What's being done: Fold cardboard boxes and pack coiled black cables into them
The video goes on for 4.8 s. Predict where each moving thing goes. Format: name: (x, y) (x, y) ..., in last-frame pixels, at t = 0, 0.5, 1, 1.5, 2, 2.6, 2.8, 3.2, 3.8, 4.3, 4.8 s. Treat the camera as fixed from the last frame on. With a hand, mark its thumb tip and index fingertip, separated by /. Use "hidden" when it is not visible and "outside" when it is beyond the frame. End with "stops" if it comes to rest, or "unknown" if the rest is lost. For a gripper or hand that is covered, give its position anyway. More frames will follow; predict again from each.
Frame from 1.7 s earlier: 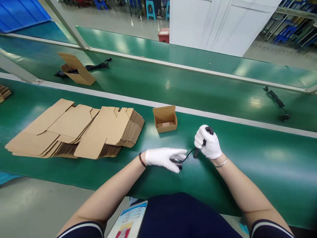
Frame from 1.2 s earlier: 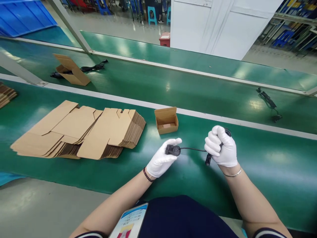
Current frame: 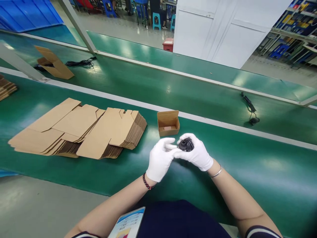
small brown cardboard box: (168, 124) (166, 121) (168, 121) (167, 120) (168, 121) (168, 122) (169, 122) (172, 124) (173, 123) (169, 124) (151, 82)
coiled black cable with small pump: (186, 145) (158, 126) (158, 125) (156, 123) (160, 121) (162, 122) (164, 122) (167, 124) (171, 124) (167, 125) (150, 82)
left hand: (178, 150)/(173, 139) (170, 133)/(164, 121) (168, 134)/(165, 124) (169, 132)/(166, 122) (167, 132)/(165, 120) (167, 133)/(167, 120) (169, 132)/(168, 120) (169, 130)/(169, 119) (167, 131)/(169, 118) (124, 113)/(120, 100) (120, 107)/(108, 102)
right hand: (175, 156)/(182, 140) (158, 129)/(163, 124) (159, 140)/(164, 125) (159, 138)/(167, 130) (167, 125)/(171, 126) (172, 123)/(172, 125) (173, 126)/(174, 128) (177, 131)/(179, 135) (181, 126)/(181, 130) (178, 133)/(178, 132) (154, 108)/(153, 102)

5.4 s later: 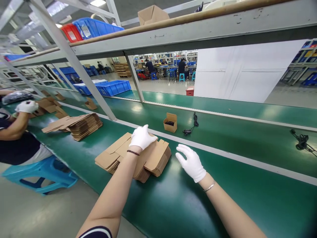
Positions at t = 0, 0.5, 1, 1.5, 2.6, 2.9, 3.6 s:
small brown cardboard box: (149, 153) (207, 172) (204, 169) (205, 163) (199, 161) (190, 160) (190, 160)
coiled black cable with small pump: (303, 141) (303, 141) (303, 141) (303, 141) (303, 141) (252, 135) (226, 167)
left hand: (156, 136)/(148, 127) (198, 150)/(199, 143) (189, 140)/(191, 148) (201, 147)/(204, 148) (194, 157)/(187, 143) (189, 166)/(172, 146) (206, 189)/(219, 180)
right hand: (177, 154)/(175, 149) (207, 141)/(208, 137) (218, 147)/(208, 145) (214, 152)/(210, 152) (206, 172)/(203, 158) (249, 149)/(256, 144) (224, 172)/(221, 174)

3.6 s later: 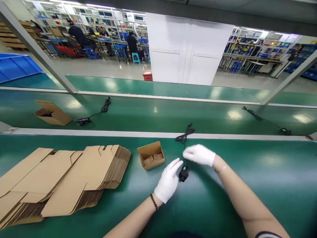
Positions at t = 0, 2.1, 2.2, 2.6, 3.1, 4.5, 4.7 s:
coiled black cable with small pump: (184, 152) (180, 186) (180, 193) (182, 181) (170, 179) (141, 163) (141, 164)
right hand: (185, 154)/(183, 157) (185, 176)/(189, 180) (191, 184)/(195, 188) (187, 165)/(191, 164) (184, 178)/(180, 160) (144, 165)/(147, 159) (144, 173)/(150, 159)

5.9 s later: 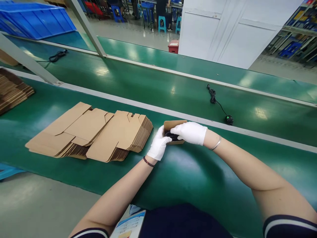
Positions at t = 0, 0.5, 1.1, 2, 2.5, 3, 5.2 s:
small brown cardboard box: (174, 132) (175, 133) (168, 91) (170, 77) stops
coiled black cable with small pump: (172, 136) (173, 137) (168, 93) (169, 77) stops
small brown cardboard box: (118, 134) (118, 134) (122, 133) (200, 141) (189, 131) (190, 138) (175, 136)
coiled black cable with small pump: hidden hidden hidden outside outside outside (253, 122)
left hand: (170, 139)/(170, 124) (166, 137)/(164, 122) (131, 111)/(118, 107) (201, 117)/(188, 117) unknown
right hand: (179, 137)/(176, 137) (185, 137)/(183, 138) (171, 106)/(170, 102) (229, 112)/(211, 108) (194, 127)/(189, 119) (209, 134)/(205, 128) (244, 129)/(244, 134)

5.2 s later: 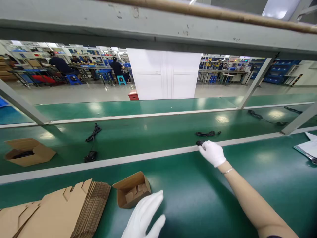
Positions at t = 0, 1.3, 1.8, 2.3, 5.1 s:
coiled black cable with small pump: (205, 137) (186, 184) (184, 196) (185, 204) (121, 205)
left hand: (160, 217)/(164, 197) (193, 184)/(194, 181) (186, 197)/(187, 180) (173, 187)/(181, 195) (135, 202)/(131, 188)
right hand: (200, 147)/(203, 150) (180, 190)/(177, 172) (183, 180)/(183, 184) (180, 188)/(180, 198) (123, 203)/(132, 198)

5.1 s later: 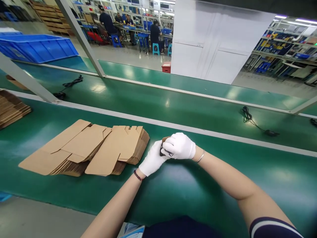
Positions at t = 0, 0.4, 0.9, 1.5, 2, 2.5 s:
small brown cardboard box: (167, 144) (171, 142) (171, 141) (171, 143) (173, 145) (179, 111)
coiled black cable with small pump: (164, 151) (165, 152) (163, 151) (168, 147) (170, 149) (178, 112)
left hand: (170, 154)/(167, 144) (171, 154)/(168, 145) (172, 154)/(168, 141) (169, 148)/(166, 138) (169, 149)/(165, 135) (132, 125)/(121, 123)
right hand: (163, 151)/(167, 151) (160, 164)/(167, 150) (160, 159)/(166, 149) (174, 149)/(176, 151) (176, 153)/(176, 152) (182, 118)/(180, 114)

